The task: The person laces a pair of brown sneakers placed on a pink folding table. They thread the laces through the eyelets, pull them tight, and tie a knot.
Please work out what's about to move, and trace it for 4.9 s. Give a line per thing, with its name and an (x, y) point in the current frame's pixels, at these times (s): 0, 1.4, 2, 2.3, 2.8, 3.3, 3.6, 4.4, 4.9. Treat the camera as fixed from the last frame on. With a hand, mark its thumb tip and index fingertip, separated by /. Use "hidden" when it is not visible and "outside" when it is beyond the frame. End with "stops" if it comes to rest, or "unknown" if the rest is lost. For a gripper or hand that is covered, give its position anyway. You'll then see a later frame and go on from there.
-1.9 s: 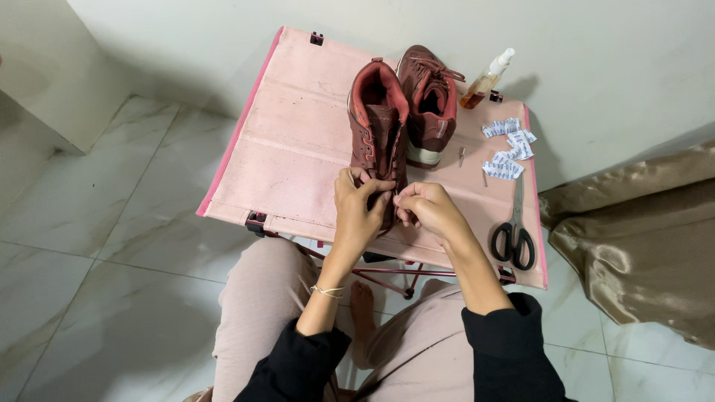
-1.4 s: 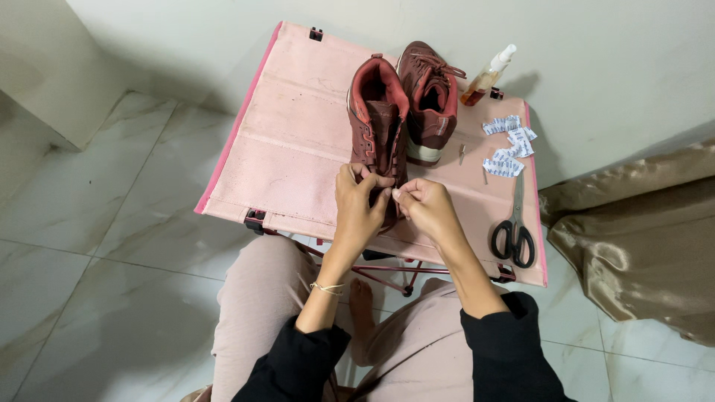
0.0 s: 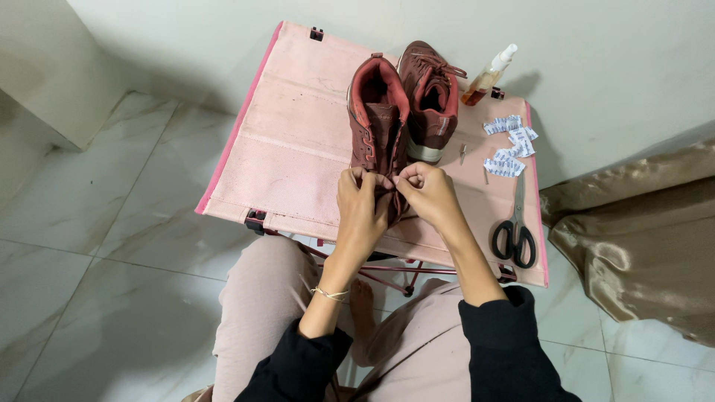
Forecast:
long brown shoelace: (392, 182) (415, 179) (402, 179) (385, 182) (396, 174) (383, 183) (384, 187) (400, 177) (391, 180)
left hand: (388, 196)/(384, 187) (385, 193)/(370, 182) (386, 187)/(354, 175) (366, 182)/(338, 173) (356, 180)/(338, 174) (369, 188)/(338, 173) (365, 192)/(339, 177) (365, 196)/(342, 186) (363, 195)/(343, 188)
right hand: (398, 181)/(399, 181) (449, 149)/(442, 151) (411, 185)/(407, 180) (390, 185)/(386, 182) (419, 166)/(413, 162) (386, 187)/(385, 172) (391, 187)/(399, 189) (419, 173)/(424, 172) (401, 180)/(405, 180)

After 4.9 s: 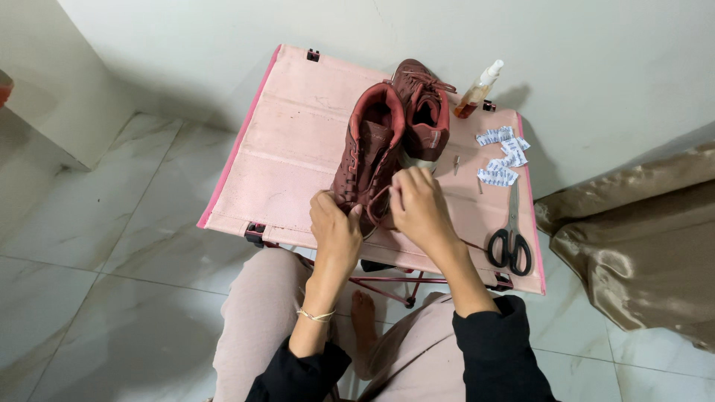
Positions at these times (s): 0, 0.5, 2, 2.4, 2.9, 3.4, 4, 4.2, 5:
long brown shoelace: (384, 192) (377, 208) (385, 192) (376, 201) (384, 194) (387, 195) (378, 204) (381, 204) (387, 197)
right hand: (393, 192)/(398, 192) (379, 201)/(376, 194) (398, 190)/(398, 187) (375, 199)/(377, 198) (390, 192)/(386, 189) (398, 191)/(393, 189) (381, 198)/(379, 203) (385, 196)/(384, 198) (391, 190)/(390, 195)

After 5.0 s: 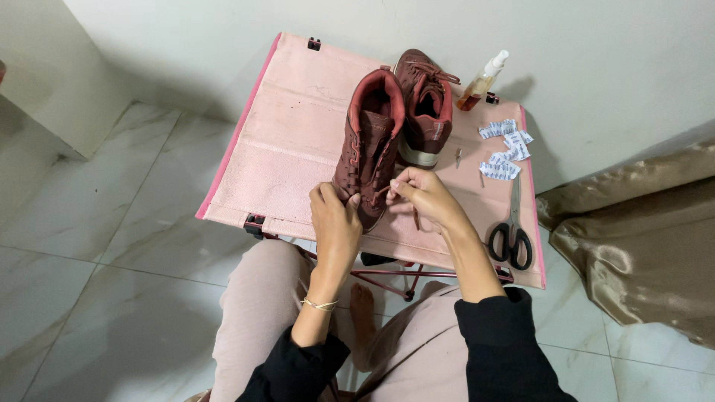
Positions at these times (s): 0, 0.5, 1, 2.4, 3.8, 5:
long brown shoelace: (388, 190) (373, 198) (378, 189) (380, 193) (383, 192) (387, 198)
left hand: (356, 197)/(342, 199) (356, 196)/(342, 199) (356, 197)/(341, 199) (378, 203)/(366, 205) (372, 200)/(365, 200) (381, 211)/(360, 196)
right hand: (392, 182)/(391, 188) (369, 199)/(375, 204) (380, 185)/(380, 199) (385, 187)/(379, 192) (384, 189)/(382, 187) (384, 189)/(383, 188)

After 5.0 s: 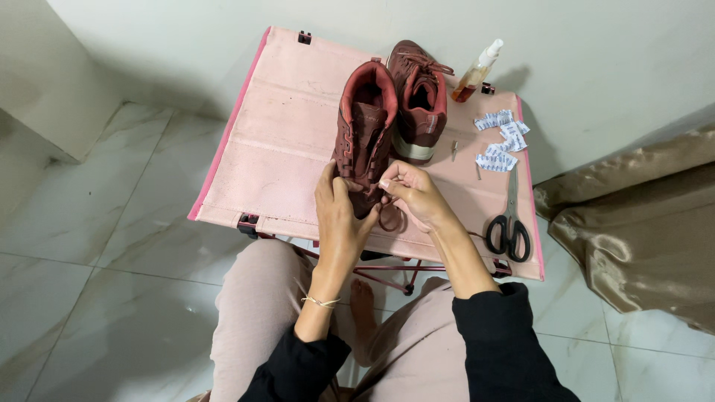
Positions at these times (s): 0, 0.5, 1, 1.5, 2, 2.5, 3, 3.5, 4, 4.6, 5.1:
long brown shoelace: (383, 192) (386, 190) (378, 188) (380, 186) (376, 181) (377, 181) (379, 187) (367, 185) (363, 185) (362, 190) (358, 187)
left hand: (378, 205)/(356, 191) (375, 207)/(355, 189) (374, 203)/(359, 189) (371, 205)/(356, 192) (351, 188)/(339, 184) (330, 177)/(327, 185) (336, 184)/(332, 204) (329, 186)/(320, 182) (356, 182)/(348, 195) (338, 181)/(338, 198) (338, 192)/(354, 220)
right hand: (380, 183)/(380, 182) (384, 181)/(382, 180) (371, 179)/(369, 185) (380, 172)/(376, 168) (375, 178)/(374, 181) (385, 182)/(384, 174) (386, 182)/(385, 180) (374, 182)/(378, 181) (373, 191)/(364, 178) (368, 193)/(366, 189) (371, 190)/(369, 177)

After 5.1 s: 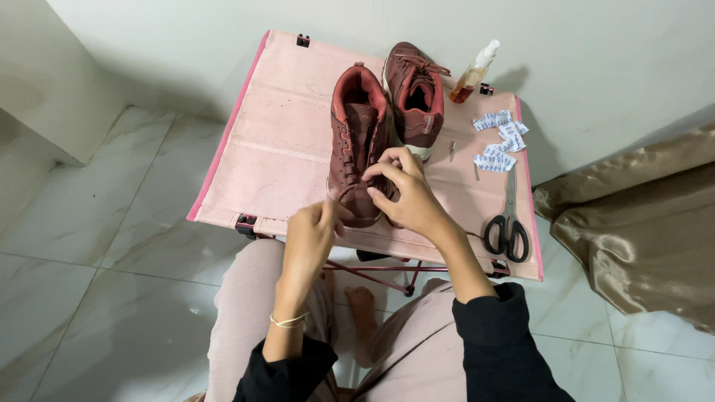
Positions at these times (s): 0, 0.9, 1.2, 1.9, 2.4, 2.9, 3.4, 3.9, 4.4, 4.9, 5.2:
long brown shoelace: (355, 188) (339, 208) (364, 212) (374, 219) (376, 225) (368, 222) (366, 219) (360, 212) (361, 211) (359, 207) (355, 203)
left hand: (335, 193)/(352, 220) (294, 178)/(316, 180) (373, 216)/(375, 226) (319, 184)/(341, 191) (385, 248)/(370, 267) (337, 192)/(346, 205) (354, 199)/(336, 195) (357, 203)/(339, 197) (358, 205)/(343, 197) (359, 205)/(344, 192) (355, 204)/(342, 187)
right hand: (369, 191)/(366, 178) (354, 199)/(353, 202) (351, 198)/(350, 207) (386, 196)/(384, 199) (375, 187)/(363, 190) (388, 173)/(375, 159) (369, 186)/(362, 174) (360, 206)/(363, 208) (364, 202)/(365, 205) (365, 199)/(364, 205) (356, 192)/(363, 195)

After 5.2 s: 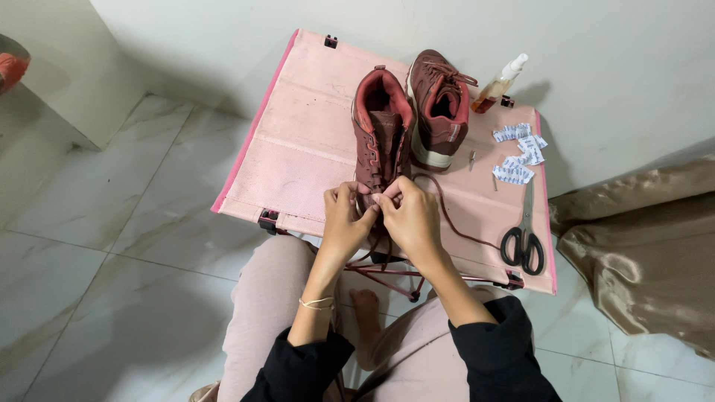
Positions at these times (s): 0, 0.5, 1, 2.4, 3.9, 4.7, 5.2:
left hand: (377, 206)/(365, 189) (372, 200)/(372, 184) (378, 190)/(373, 188) (381, 189)/(371, 184) (387, 186)/(370, 181) (371, 197)/(369, 190) (341, 180)/(349, 185)
right hand: (380, 195)/(386, 198) (377, 194)/(385, 193) (381, 200)/(382, 196) (392, 201)/(380, 197) stops

